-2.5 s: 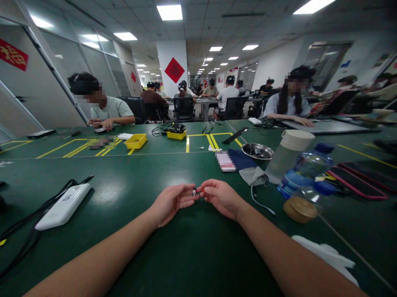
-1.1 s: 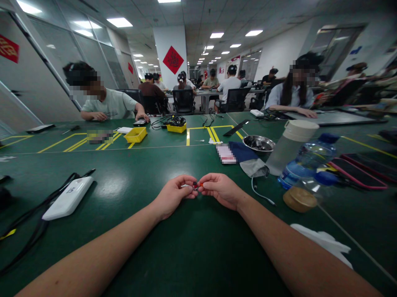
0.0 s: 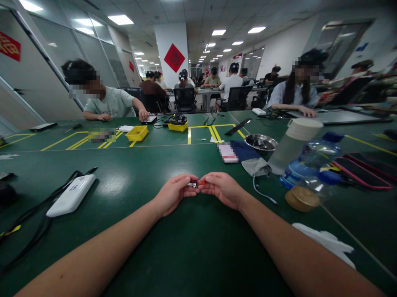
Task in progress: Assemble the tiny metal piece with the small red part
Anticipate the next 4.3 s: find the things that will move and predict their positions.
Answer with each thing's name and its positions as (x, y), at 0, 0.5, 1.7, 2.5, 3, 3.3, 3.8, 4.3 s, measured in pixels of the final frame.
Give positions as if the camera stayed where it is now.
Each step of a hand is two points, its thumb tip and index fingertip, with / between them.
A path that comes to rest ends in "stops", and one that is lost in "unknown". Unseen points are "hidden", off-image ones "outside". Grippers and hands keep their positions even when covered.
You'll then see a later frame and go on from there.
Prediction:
left hand: (192, 179)/(198, 179) (198, 188)/(198, 183) (195, 190)/(199, 184) (196, 186)/(197, 181) (196, 188)/(198, 181) (196, 185)/(198, 180) (193, 179)/(198, 179) (196, 185)/(197, 181)
right hand: (204, 179)/(202, 181) (202, 186)/(202, 184) (200, 188)/(200, 185) (202, 181)/(201, 183) (201, 185)/(202, 183) (201, 183)/(202, 183) (202, 183)/(202, 182) (200, 186)/(201, 183)

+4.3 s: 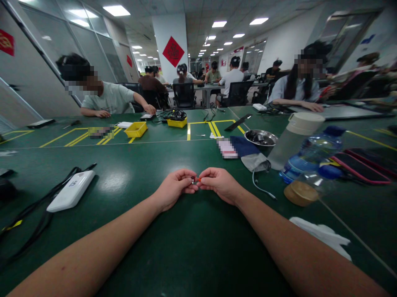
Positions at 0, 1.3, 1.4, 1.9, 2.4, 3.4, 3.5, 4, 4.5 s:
left hand: (195, 181)/(196, 176) (193, 178)/(196, 175) (195, 182)/(196, 176) (190, 173)/(196, 174) (192, 177)/(197, 174) (190, 173)/(196, 175) (189, 172)/(196, 175) (196, 182)/(197, 177) (196, 181)/(197, 176)
right hand: (199, 181)/(200, 178) (200, 181)/(201, 178) (200, 181)/(201, 178) (203, 174)/(201, 177) (200, 179)/(201, 178) (204, 171)/(203, 176) (204, 170)/(203, 176) (200, 180)/(202, 177) (202, 180)/(202, 177)

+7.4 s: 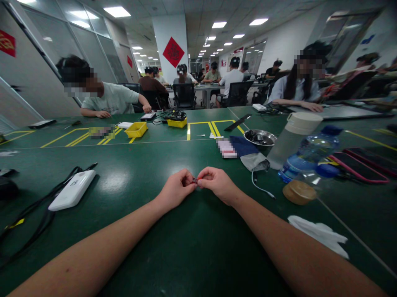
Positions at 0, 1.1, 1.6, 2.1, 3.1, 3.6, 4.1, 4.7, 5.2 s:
left hand: (197, 186)/(192, 184) (194, 185)/(196, 177) (198, 185)/(195, 180) (196, 183)/(198, 179) (191, 178)/(193, 176) (191, 182)/(194, 176) (193, 181)/(195, 178) (192, 180)/(193, 177) (195, 183)/(194, 175)

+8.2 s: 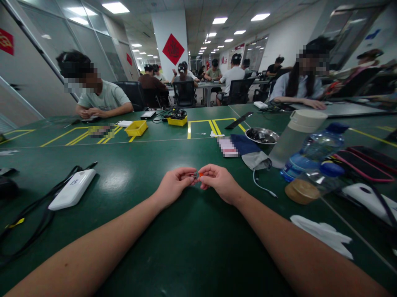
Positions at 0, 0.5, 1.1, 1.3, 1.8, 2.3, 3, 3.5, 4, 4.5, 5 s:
tiny metal piece: (195, 175) (196, 176) (195, 177) (195, 178) (194, 179) (186, 173) hidden hidden hidden hidden (190, 177)
left hand: (194, 179)/(196, 172) (195, 179)/(195, 176) (195, 179)/(197, 175) (195, 180)/(200, 176) (193, 176)/(198, 171) (188, 172)/(190, 171) (192, 183)/(190, 183) (135, 166)/(134, 168) (103, 150)/(119, 157) (170, 153)/(185, 159) (188, 184)/(196, 170)
right hand: (200, 180)/(199, 174) (200, 179)/(200, 174) (197, 182)/(199, 178) (197, 183)/(200, 179) (195, 187)/(190, 184) (196, 184)/(193, 167) (196, 186)/(192, 176) (196, 187)/(191, 178) (196, 187)/(191, 178) (197, 183)/(193, 175) (202, 184)/(193, 178)

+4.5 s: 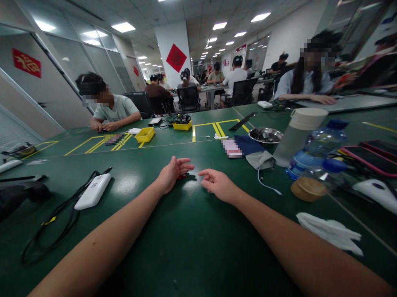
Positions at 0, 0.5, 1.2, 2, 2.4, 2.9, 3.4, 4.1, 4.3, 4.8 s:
left hand: (176, 156)/(190, 161) (194, 184)/(201, 171) (196, 186)/(204, 182) (198, 186)/(199, 184) (197, 183)/(198, 177) (199, 182)/(202, 174) (200, 180)/(203, 175) (201, 179)/(202, 175) stops
right hand: (203, 183)/(198, 176) (207, 184)/(199, 178) (208, 184)/(202, 178) (209, 185)/(201, 184) (207, 180)/(203, 177) stops

